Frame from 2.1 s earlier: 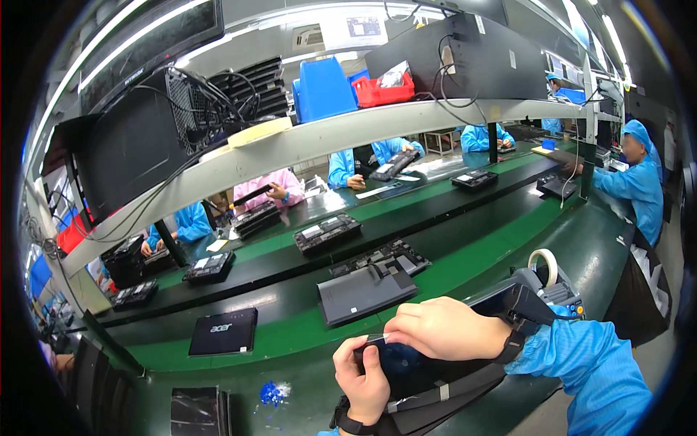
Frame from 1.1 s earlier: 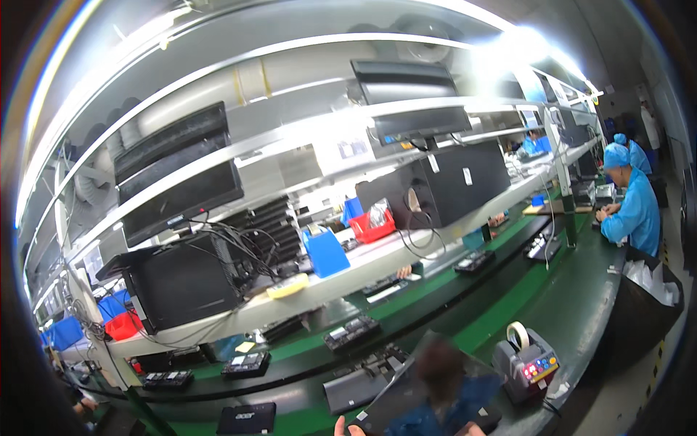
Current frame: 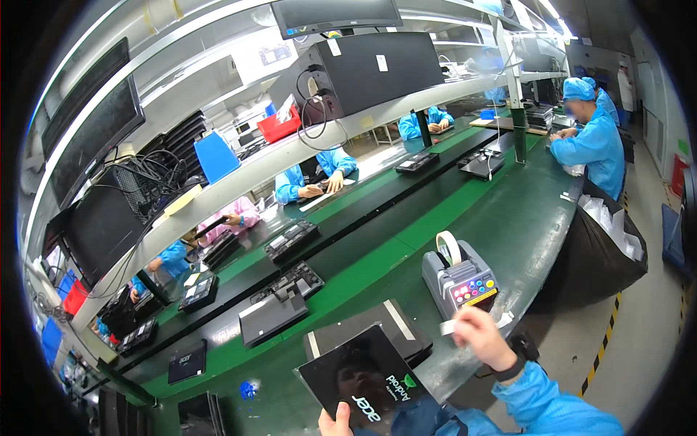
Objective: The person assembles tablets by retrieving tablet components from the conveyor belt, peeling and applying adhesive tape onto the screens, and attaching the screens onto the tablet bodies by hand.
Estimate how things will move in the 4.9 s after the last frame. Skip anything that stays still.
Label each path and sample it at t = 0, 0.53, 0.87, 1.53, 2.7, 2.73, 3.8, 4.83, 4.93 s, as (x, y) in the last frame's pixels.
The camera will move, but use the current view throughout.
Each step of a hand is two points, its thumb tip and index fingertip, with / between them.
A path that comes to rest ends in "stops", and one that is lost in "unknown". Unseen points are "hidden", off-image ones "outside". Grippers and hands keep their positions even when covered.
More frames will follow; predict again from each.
black Acer tablet: (368, 387) (359, 384) (357, 389) (350, 392) (349, 387) (350, 387) (294, 266) (205, 303) (205, 303)
tablet screen panel with silver back: (272, 317) (272, 317) (272, 317) (272, 317) (272, 317) (272, 317) (272, 317) (148, 344) (151, 348)
tablet body with exposed circuit board: (292, 286) (292, 286) (292, 286) (292, 286) (292, 286) (292, 286) (292, 286) (198, 327) (202, 329)
small piece of white tape: (449, 326) (387, 338) (372, 340) (363, 348) hidden hidden hidden hidden hidden
left hand: (343, 404)/(346, 396) (337, 405)/(340, 398) (327, 407)/(332, 397) (322, 415)/(326, 405) (328, 418)/(328, 411) (329, 418)/(328, 411) (271, 379)/(271, 374) (301, 382)/(302, 386) (308, 384)/(308, 384)
right hand: (455, 325)/(455, 331) (407, 334)/(413, 333) (409, 386)/(413, 384) (405, 396)/(415, 397) (363, 353)/(364, 353) (363, 353)/(363, 355) (351, 270)/(353, 266) (236, 325)/(243, 328) (238, 327)/(245, 329)

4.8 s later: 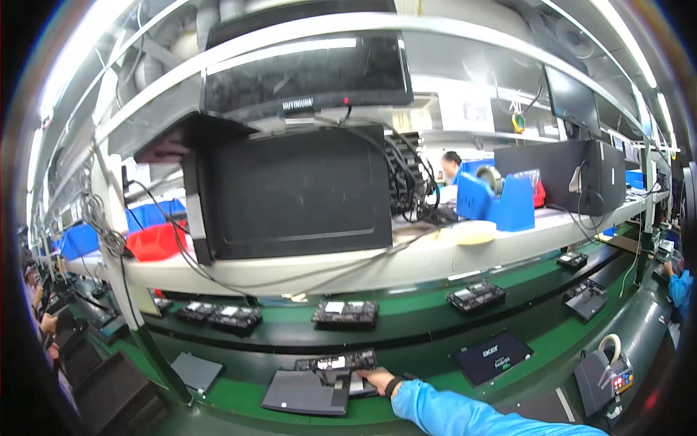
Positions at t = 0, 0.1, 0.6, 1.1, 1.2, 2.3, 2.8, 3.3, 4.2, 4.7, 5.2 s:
tablet screen panel with silver back: (307, 392) (306, 391) (313, 377) (488, 384) (507, 388) outside outside outside outside (497, 406) (540, 418)
tablet body with exposed circuit board: (338, 367) (337, 368) (355, 365) (538, 348) (555, 352) (555, 399) (555, 399) (555, 399) (555, 399) (555, 399) hidden
left hand: outside outside outside outside outside outside (494, 435)/outside outside outside (499, 386)/(501, 401) (507, 384)/(501, 376)
right hand: (355, 369)/(356, 374) (353, 371)/(356, 375) (379, 369)/(384, 372) (569, 361)/(563, 364) (585, 365)/(579, 365) (561, 430)/(550, 431) (561, 432)/outside (560, 431)/(550, 431) (569, 423)/(557, 427) outside (570, 409)/(577, 396)

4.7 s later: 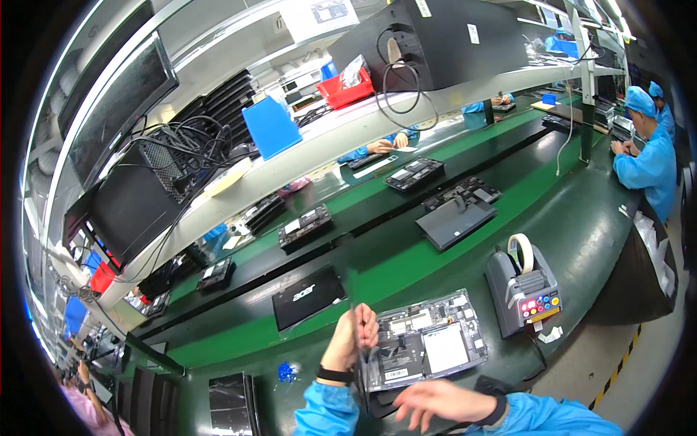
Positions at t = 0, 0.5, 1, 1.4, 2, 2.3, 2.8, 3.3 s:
tablet screen panel with silver back: (355, 327) (422, 341) (417, 343) (415, 337) (401, 327) (401, 327) (384, 341) (389, 339)
small piece of white tape: (538, 326) (538, 326) (538, 326) (538, 326) (486, 333) (448, 335) (367, 331) (355, 314)
left hand: (355, 306)/(366, 321) (378, 299)/(369, 291) (368, 348)/(356, 362) (360, 353)/(349, 357) (334, 334)/(321, 330) (332, 332)/(319, 327) (349, 326)/(332, 320) (354, 326)/(337, 321)
right hand: (409, 399)/(398, 405) (470, 332)/(484, 313) (465, 333)/(485, 320) (462, 311)/(475, 302) (498, 347)/(509, 339) (543, 327)/(536, 332) (377, 332)/(382, 323) (373, 327)/(374, 320)

